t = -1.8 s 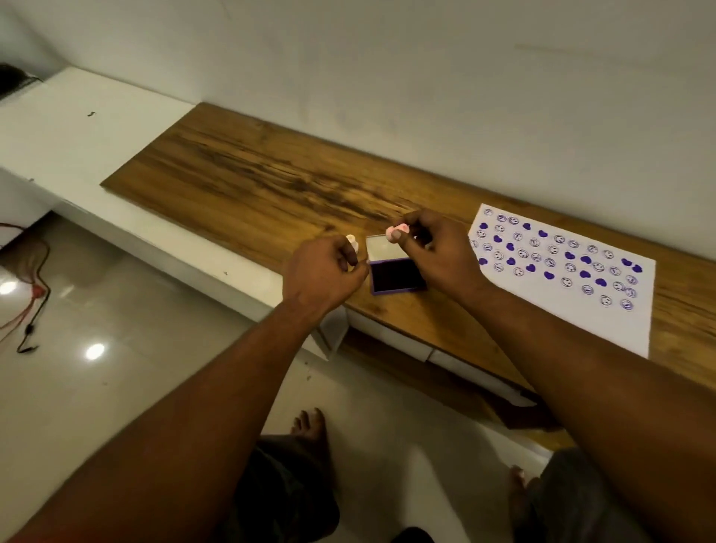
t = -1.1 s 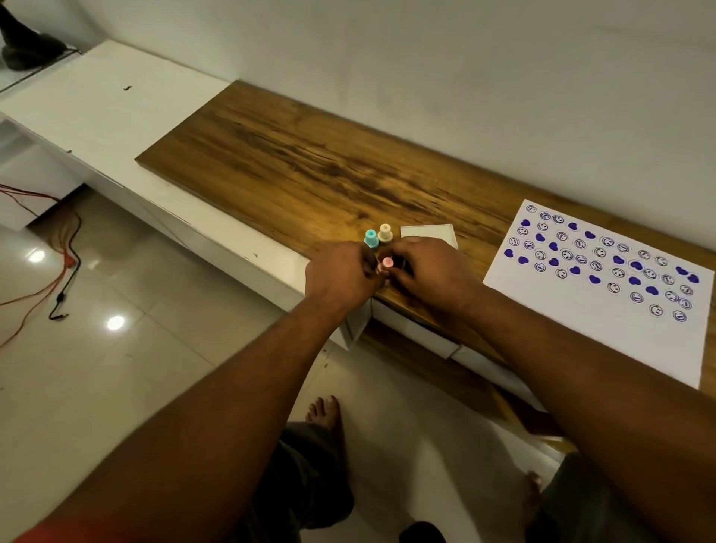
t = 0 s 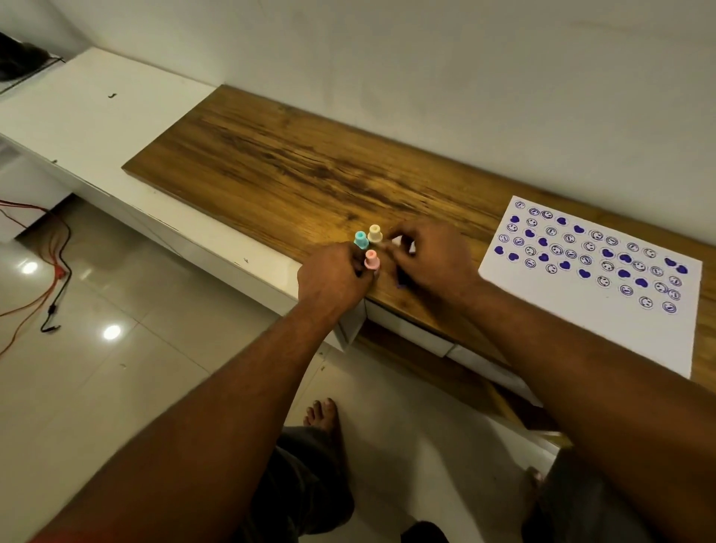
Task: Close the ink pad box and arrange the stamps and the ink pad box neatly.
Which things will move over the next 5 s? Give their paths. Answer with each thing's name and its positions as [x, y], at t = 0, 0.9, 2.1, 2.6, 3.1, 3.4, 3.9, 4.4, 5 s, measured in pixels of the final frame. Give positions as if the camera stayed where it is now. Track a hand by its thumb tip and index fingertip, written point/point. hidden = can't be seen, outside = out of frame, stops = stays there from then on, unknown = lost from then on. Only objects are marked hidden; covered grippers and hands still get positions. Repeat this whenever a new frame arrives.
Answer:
purple ink pad box with white lid: [405, 255] [424, 260] [421, 266] [423, 269] [419, 270] [422, 271] [428, 272] [428, 273] [441, 266]
left hand: [378, 262]/[362, 258] [423, 283]/[395, 261] [418, 280]/[395, 265] [413, 283]/[395, 270] [415, 276]/[400, 265] [416, 274]/[398, 269] [423, 278]/[405, 259] [414, 284]/[401, 269] [409, 280]/[390, 255]
right hand: [381, 240]/[386, 232] [420, 232]/[427, 218] [417, 291]/[406, 247] [417, 294]/[408, 250] [424, 278]/[420, 242] [430, 284]/[423, 250] [431, 288]/[427, 256] [427, 287]/[422, 258] [425, 282]/[429, 244]

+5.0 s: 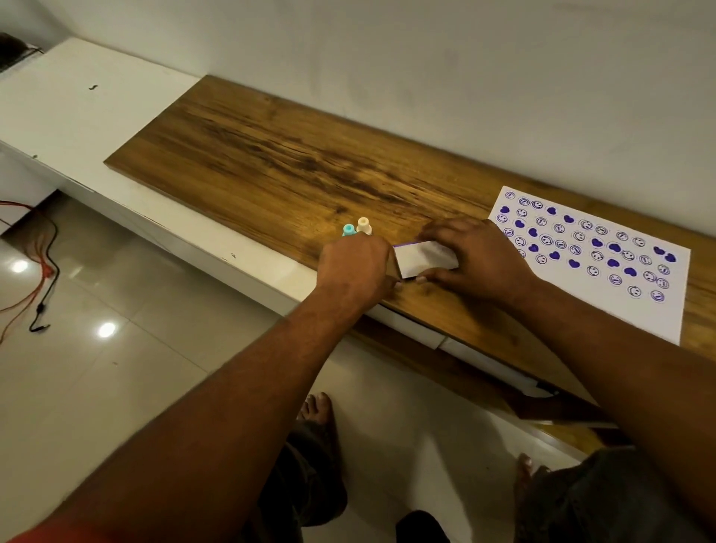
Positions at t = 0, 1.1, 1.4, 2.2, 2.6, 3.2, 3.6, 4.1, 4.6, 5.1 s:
purple ink pad box with white lid: [424, 259] [447, 199] [454, 191] [462, 186] stops
pale yellow stamp: [364, 226] [364, 226] [364, 226] [364, 226] [361, 223] [419, 160] [430, 160] stops
turquoise stamp: [349, 231] [349, 231] [349, 231] [349, 231] [349, 231] [349, 231] [349, 231] [349, 231] [391, 188] [420, 176]
left hand: [398, 273]/[378, 248] [352, 202]/[328, 187] [351, 201]/[328, 187] [337, 208]/[317, 192] [329, 211]/[313, 195] [334, 217]/[320, 198] [333, 220]/[324, 195] [343, 226]/[321, 197] [357, 215]/[340, 202] [358, 220]/[341, 200]
right hand: [413, 275]/[417, 236] [433, 224]/[447, 176] [441, 216]/[457, 167] [386, 204]/[383, 171] [354, 228]/[349, 218] [418, 161]/[426, 135] [426, 164]/[437, 139] [376, 216]/[364, 195] [385, 196]/[379, 174] [409, 187]/[417, 161]

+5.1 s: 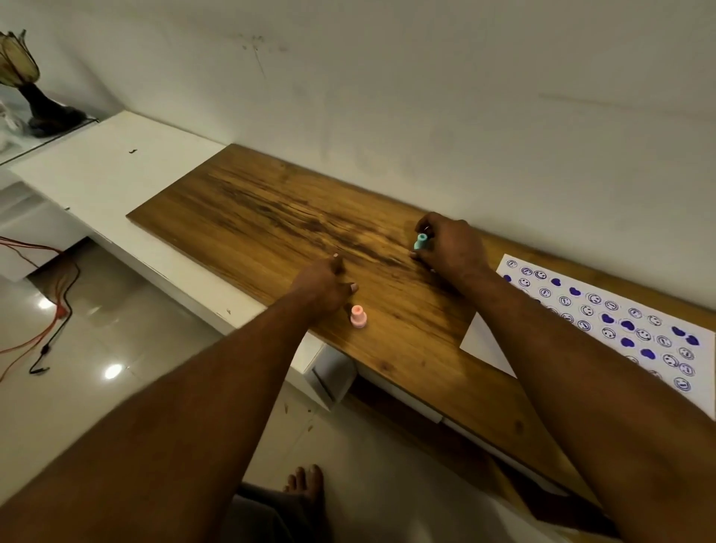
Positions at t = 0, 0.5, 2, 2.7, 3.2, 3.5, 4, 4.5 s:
pink stamp: [358, 316] [358, 316] [413, 260] stops
left hand: [357, 282]/[342, 262] [356, 283]/[341, 260] [353, 285]/[338, 257] [353, 285]/[338, 258] [408, 286]/[400, 261] [505, 394]/[497, 341] [497, 391]/[487, 351] [496, 393]/[487, 352]
right hand: [410, 252]/[418, 227] [370, 305]/[369, 273] [398, 261]/[420, 252] [402, 259]/[422, 255] [575, 311]/[601, 301] [680, 466]/[709, 407] [650, 470]/[674, 409] [649, 472]/[670, 411]

